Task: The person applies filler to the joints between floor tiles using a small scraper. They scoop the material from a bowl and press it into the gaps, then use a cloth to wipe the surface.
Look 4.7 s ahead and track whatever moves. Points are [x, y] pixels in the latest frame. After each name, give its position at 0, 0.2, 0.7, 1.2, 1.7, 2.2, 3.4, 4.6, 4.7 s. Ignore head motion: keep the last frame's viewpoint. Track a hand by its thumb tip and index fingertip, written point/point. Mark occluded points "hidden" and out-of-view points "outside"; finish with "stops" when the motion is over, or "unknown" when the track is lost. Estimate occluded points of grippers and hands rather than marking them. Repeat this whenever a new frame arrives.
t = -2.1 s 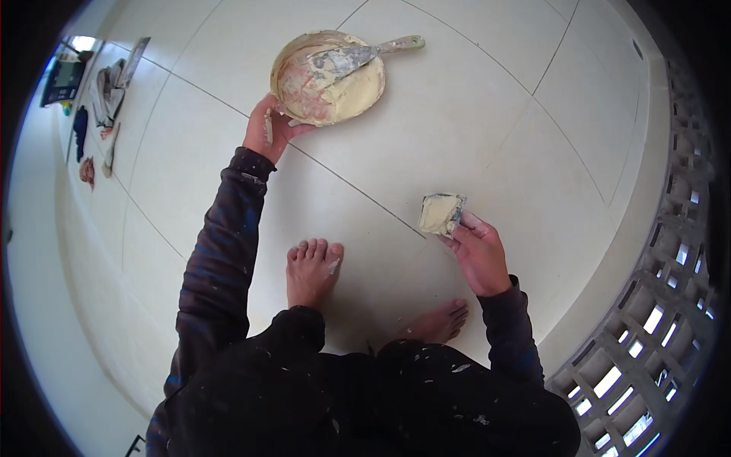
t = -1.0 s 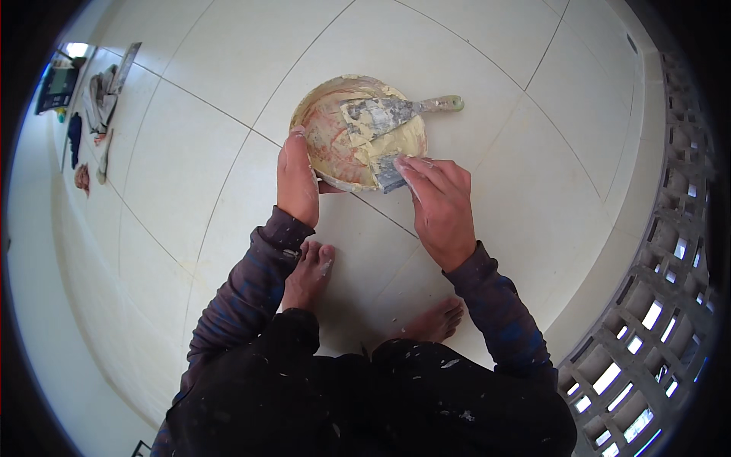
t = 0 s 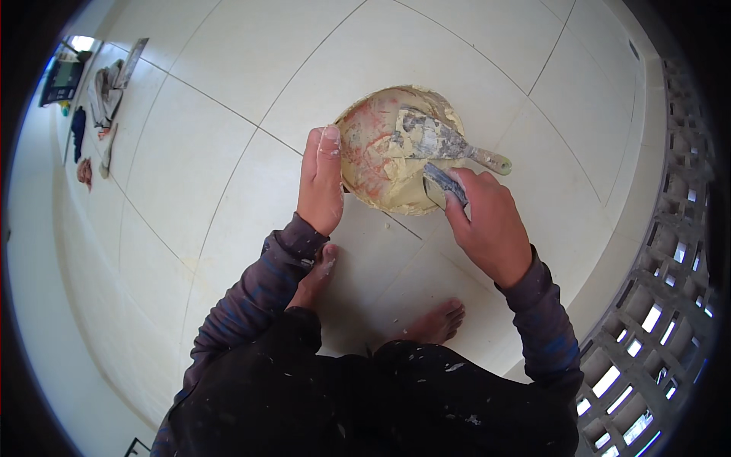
round bowl of filler: [400, 150] [381, 121] [458, 131] [448, 138] [453, 137] [438, 137] [446, 140] [445, 134] [440, 141]
small square scraper: [443, 184] [411, 161] [507, 200] [550, 274] [520, 283] [501, 265] [508, 299] [504, 277] [504, 286]
green-handled putty knife: [456, 145] [430, 115] [508, 136] [491, 139] [498, 141] [487, 139] [495, 144] [492, 140] [488, 145]
left hand: [324, 127]/[345, 143] [313, 101]/[328, 123] [393, 95]/[405, 116] [425, 115]/[424, 109] [428, 112]/[426, 107] [413, 113]/[410, 107] [415, 115]/[418, 111] [416, 114]/[421, 110] [409, 115]/[415, 110]
right hand: [455, 194]/[457, 174] [414, 159]/[416, 147] [538, 185]/[508, 174] [559, 278]/[554, 267] [524, 294]/[522, 283] [506, 275]/[506, 266] [510, 311]/[507, 301] [512, 286]/[511, 275] [508, 296]/[506, 286]

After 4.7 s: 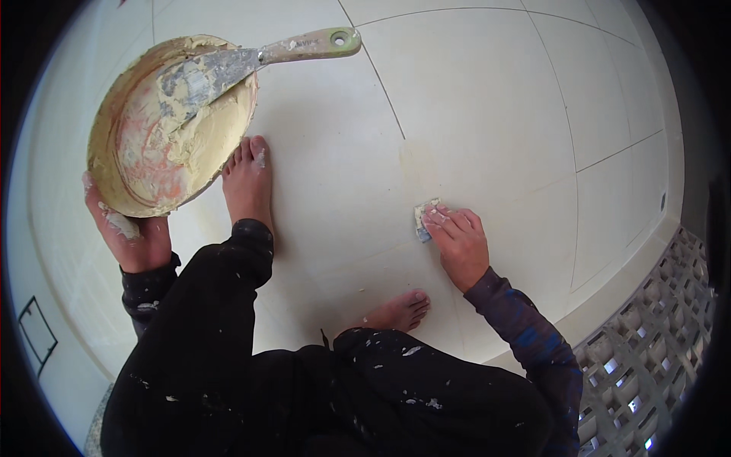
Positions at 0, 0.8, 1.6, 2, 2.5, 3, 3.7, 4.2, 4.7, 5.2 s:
round bowl of filler: [172, 126] [166, 106] [158, 117] [154, 115] [149, 113] [144, 111] [160, 105] [138, 102] [136, 106] [136, 90]
small square scraper: [427, 219] [483, 148] outside stops
green-handled putty knife: [258, 57] [253, 43] [207, 22] outside outside outside outside outside outside outside
left hand: [90, 180]/[112, 143] [84, 158]/[104, 128] [84, 175]/[112, 142] unknown
right hand: [440, 232]/[430, 220] [506, 157]/[496, 140] outside outside outside outside outside outside outside outside

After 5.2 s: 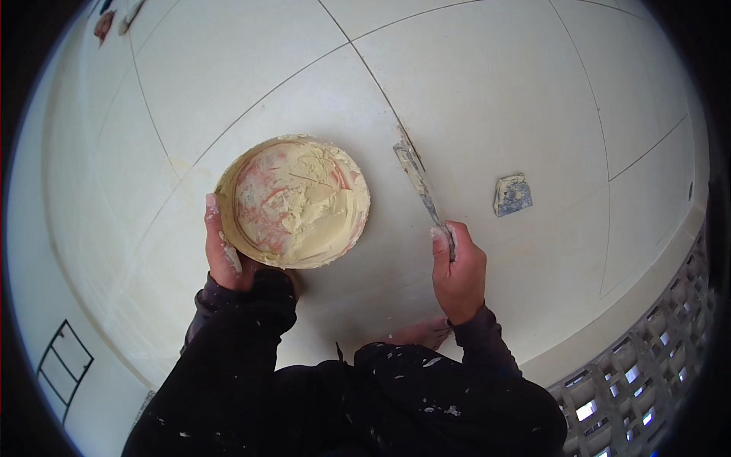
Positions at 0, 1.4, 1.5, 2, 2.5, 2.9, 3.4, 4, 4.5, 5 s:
round bowl of filler: [292, 202] [287, 192] [294, 191] [317, 258] [289, 271] [285, 262] [280, 251] [265, 270] [234, 282] [221, 276]
small square scraper: [512, 194] [512, 194] [512, 194] [512, 194] [512, 194] [512, 194] [512, 194] [492, 206] [418, 193] [385, 213]
green-handled putty knife: [432, 211] [343, 207] [317, 215] [341, 281] [318, 295] [316, 288] [313, 278] [296, 297] [262, 307] [249, 302]
left hand: [206, 198]/[245, 178] [206, 182]/[247, 166] [209, 183]/[249, 166] [249, 261]/[271, 236] [214, 272]/[240, 248] unknown
right hand: [438, 234]/[441, 230] [366, 246]/[370, 210] [348, 254]/[345, 217] [529, 257]/[531, 245] [490, 255]/[520, 225] [428, 203]/[409, 186] [537, 192]/[538, 182] [492, 239]/[487, 216] [392, 233]/[391, 201] [349, 242]/[336, 239]

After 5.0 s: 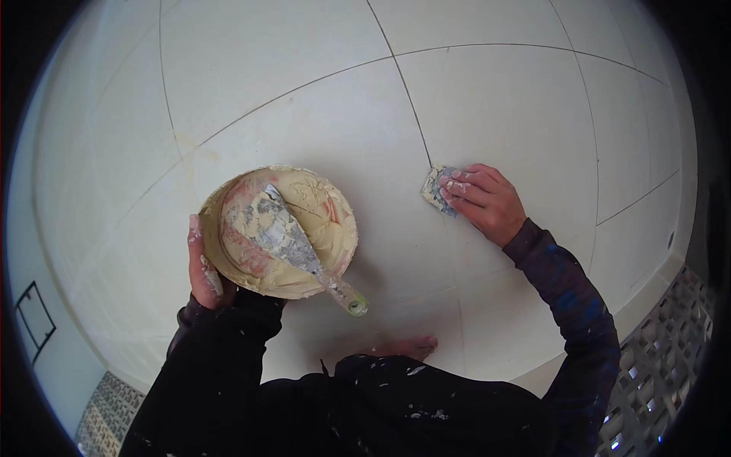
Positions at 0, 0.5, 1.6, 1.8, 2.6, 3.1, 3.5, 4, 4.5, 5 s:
round bowl of filler: [278, 232] [301, 236] [259, 252] [261, 264] [261, 273] [267, 245] [332, 132] [324, 226] [308, 207] [297, 207]
small square scraper: [442, 189] [472, 141] [393, 117] [399, 101] [398, 198] [467, 282] [470, 26] [457, 94] [468, 233] [426, 76]
green-handled putty knife: [314, 266] [339, 265] [298, 282] [301, 292] [302, 302] [312, 283] [382, 175] [360, 261] [348, 245] [337, 240]
left hand: [188, 221]/[227, 203] [208, 230]/[242, 208] [174, 242]/[212, 222] [175, 256]/[212, 234] [177, 263]/[214, 242] [168, 225]/[212, 207] [221, 92]/[271, 93] [230, 199]/[274, 185] [211, 181]/[258, 167] [197, 187]/[244, 169]
right hand: [458, 197]/[449, 193] [488, 149]/[473, 129] [417, 127]/[412, 120] [429, 105]/[411, 91] [430, 200]/[407, 172] [476, 296]/[469, 274] [481, 46]/[466, 32] [472, 113]/[457, 87] [479, 245]/[464, 228] [440, 95]/[426, 78]

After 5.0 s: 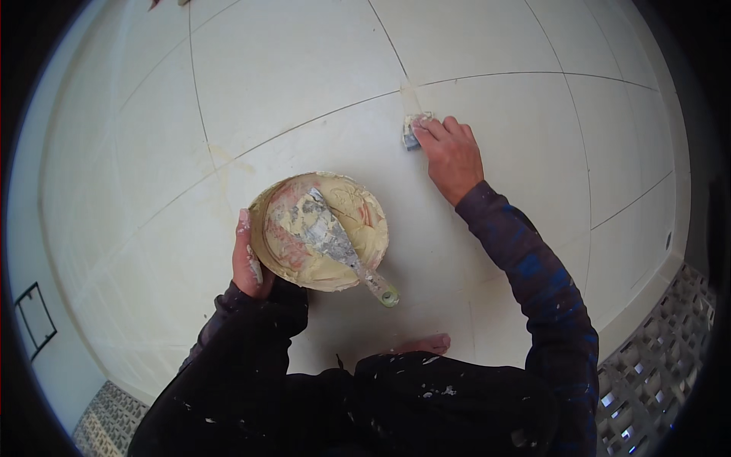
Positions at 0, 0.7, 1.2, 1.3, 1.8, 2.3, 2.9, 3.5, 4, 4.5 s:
round bowl of filler: [318, 232] [284, 229] [264, 190] [250, 167] [316, 124] [179, 121] [202, 149] [324, 263] [318, 273] [337, 297]
small square scraper: [417, 131] [313, 106] [376, 97] [359, 74] [425, 49] [153, 121] [200, 182] [399, 372] [364, 396] [319, 372]
green-handled putty knife: [348, 258] [303, 254] [273, 209] [253, 187] [304, 139] [180, 125] [220, 153] [355, 280] [351, 291] [365, 306]
left hand: [238, 213]/[274, 200] [225, 207]/[250, 203] [215, 180]/[245, 185] [214, 156]/[237, 163] [301, 98]/[318, 117] [161, 115]/[174, 123] [169, 127]/[196, 136] [281, 233]/[300, 230] [271, 243]/[290, 238] [303, 280]/[313, 268]
right hand: [429, 143]/[419, 129] [327, 113]/[325, 100] [384, 94]/[378, 93] [366, 70]/[363, 71] [434, 43]/[429, 49] [149, 126]/[158, 113] [209, 190]/[210, 182] [404, 379]/[403, 371] [359, 403]/[369, 397] [308, 383]/[318, 377]

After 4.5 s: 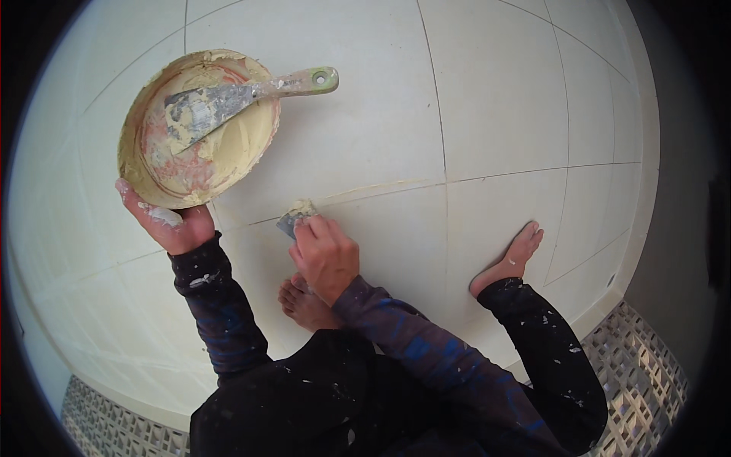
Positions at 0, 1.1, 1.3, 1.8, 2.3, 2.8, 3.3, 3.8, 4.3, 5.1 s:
round bowl of filler: [199, 129] [243, 141] [218, 146] [278, 193] [294, 205] [309, 261] [304, 330] [285, 310] [230, 228] [366, 188]
small square scraper: [297, 219] [281, 211] [296, 213] [392, 278] [423, 229] [442, 304] [424, 382] [493, 336] [542, 219] [585, 258]
green-handled putty knife: [251, 94] [290, 109] [264, 112] [326, 154] [347, 163] [367, 216] [380, 273] [362, 257] [332, 157] [449, 136]
left hand: [121, 183]/[137, 147] [170, 190]/[182, 152] [148, 199]/[159, 160] [213, 260]/[216, 203] [234, 273]/[234, 215] [240, 342]/[242, 278] [230, 423]/[221, 357] [204, 394]/[206, 321] [109, 345]/[115, 246] [191, 345]/[213, 194]
right hand: [297, 244]/[298, 228] [281, 229]/[283, 221] [300, 221]/[306, 217] [386, 286]/[397, 285] [427, 242]/[429, 233] [440, 311]/[446, 299] [426, 388]/[427, 378] [501, 336]/[506, 333] [551, 237]/[554, 222] [590, 258]/[593, 254]

